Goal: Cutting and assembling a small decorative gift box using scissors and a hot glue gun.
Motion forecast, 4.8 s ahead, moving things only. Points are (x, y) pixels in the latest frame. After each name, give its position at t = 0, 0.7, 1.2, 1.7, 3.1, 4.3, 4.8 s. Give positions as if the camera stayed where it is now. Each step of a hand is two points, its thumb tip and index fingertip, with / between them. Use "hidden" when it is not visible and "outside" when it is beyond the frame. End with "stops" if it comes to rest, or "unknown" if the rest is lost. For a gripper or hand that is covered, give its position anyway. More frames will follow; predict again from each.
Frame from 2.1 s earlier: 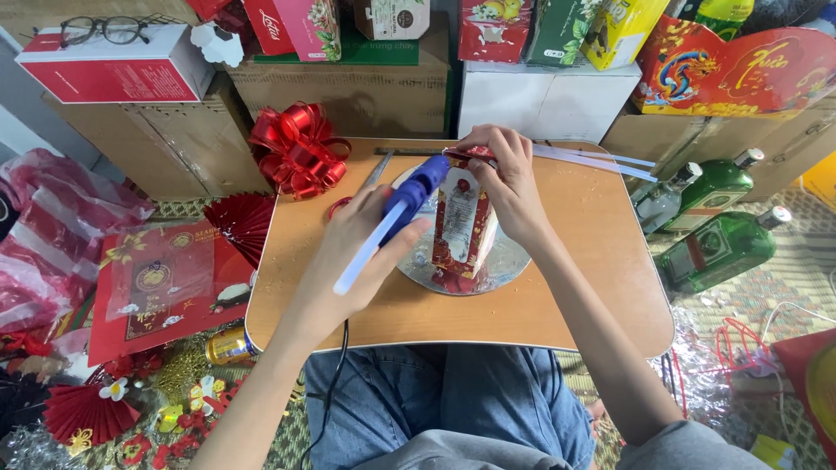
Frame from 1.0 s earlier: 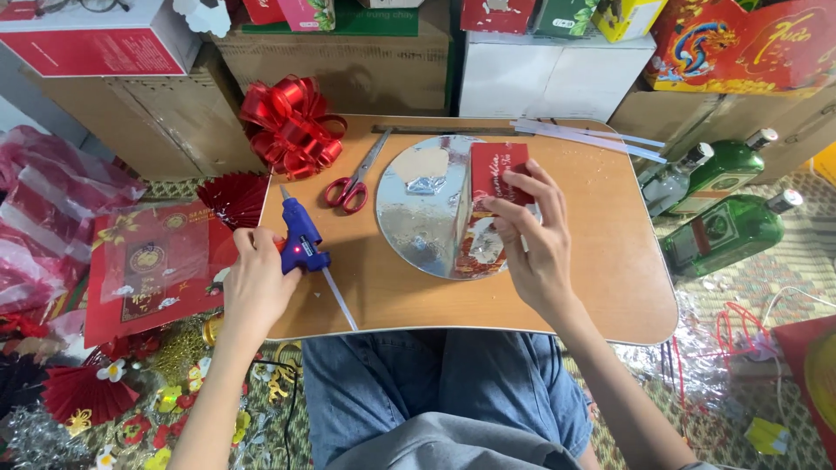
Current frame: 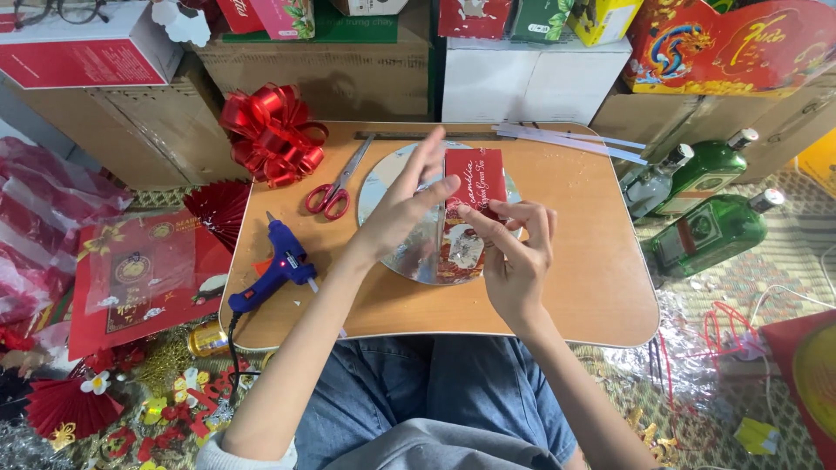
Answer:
red tea box: (472, 210) (447, 203) (435, 196) (439, 199) (440, 192) (436, 187) (437, 197)
left hand: (459, 177)/(443, 128) (460, 240)/(420, 175) (456, 230)/(459, 229) (443, 255)/(434, 252) (465, 211)/(469, 202) (475, 202)/(467, 192) (481, 232)/(466, 214)
right hand: (482, 216)/(461, 203) (451, 240)/(470, 197) (440, 243)/(451, 199) (438, 238)/(455, 195) (447, 233)/(486, 174) (514, 181)/(511, 188) (483, 179)/(486, 175)

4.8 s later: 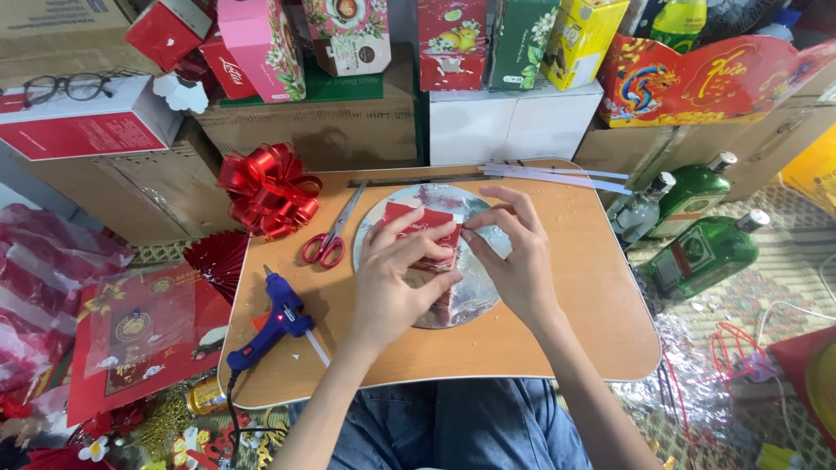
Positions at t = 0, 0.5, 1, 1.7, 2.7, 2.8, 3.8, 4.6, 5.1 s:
left hand: (468, 279)/(451, 262) (449, 281)/(437, 270) (452, 288)/(445, 279) (453, 288)/(438, 266) (457, 292)/(444, 279) stops
right hand: (466, 228)/(468, 225) (464, 242)/(468, 242) (461, 248)/(471, 245) (478, 256)/(460, 236) (468, 250)/(455, 234) (468, 250)/(456, 235) (475, 256)/(472, 251) (478, 260)/(481, 255) (474, 254)/(476, 255)

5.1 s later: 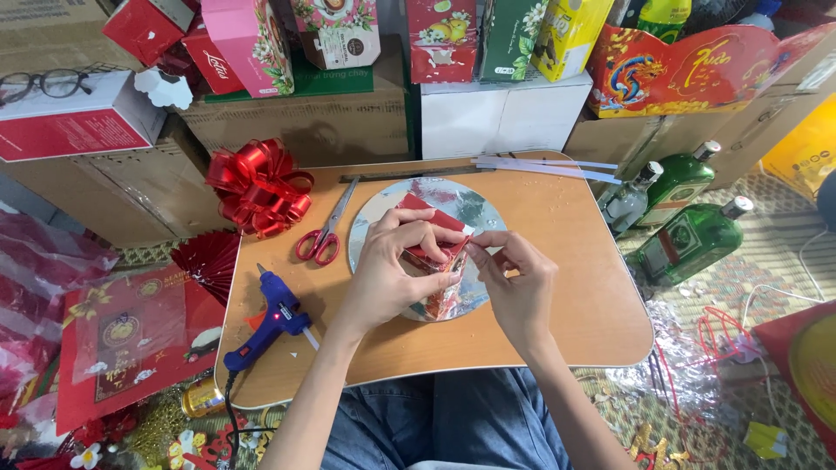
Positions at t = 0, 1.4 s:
right hand: (472, 245)/(475, 246) (598, 240)/(572, 262)

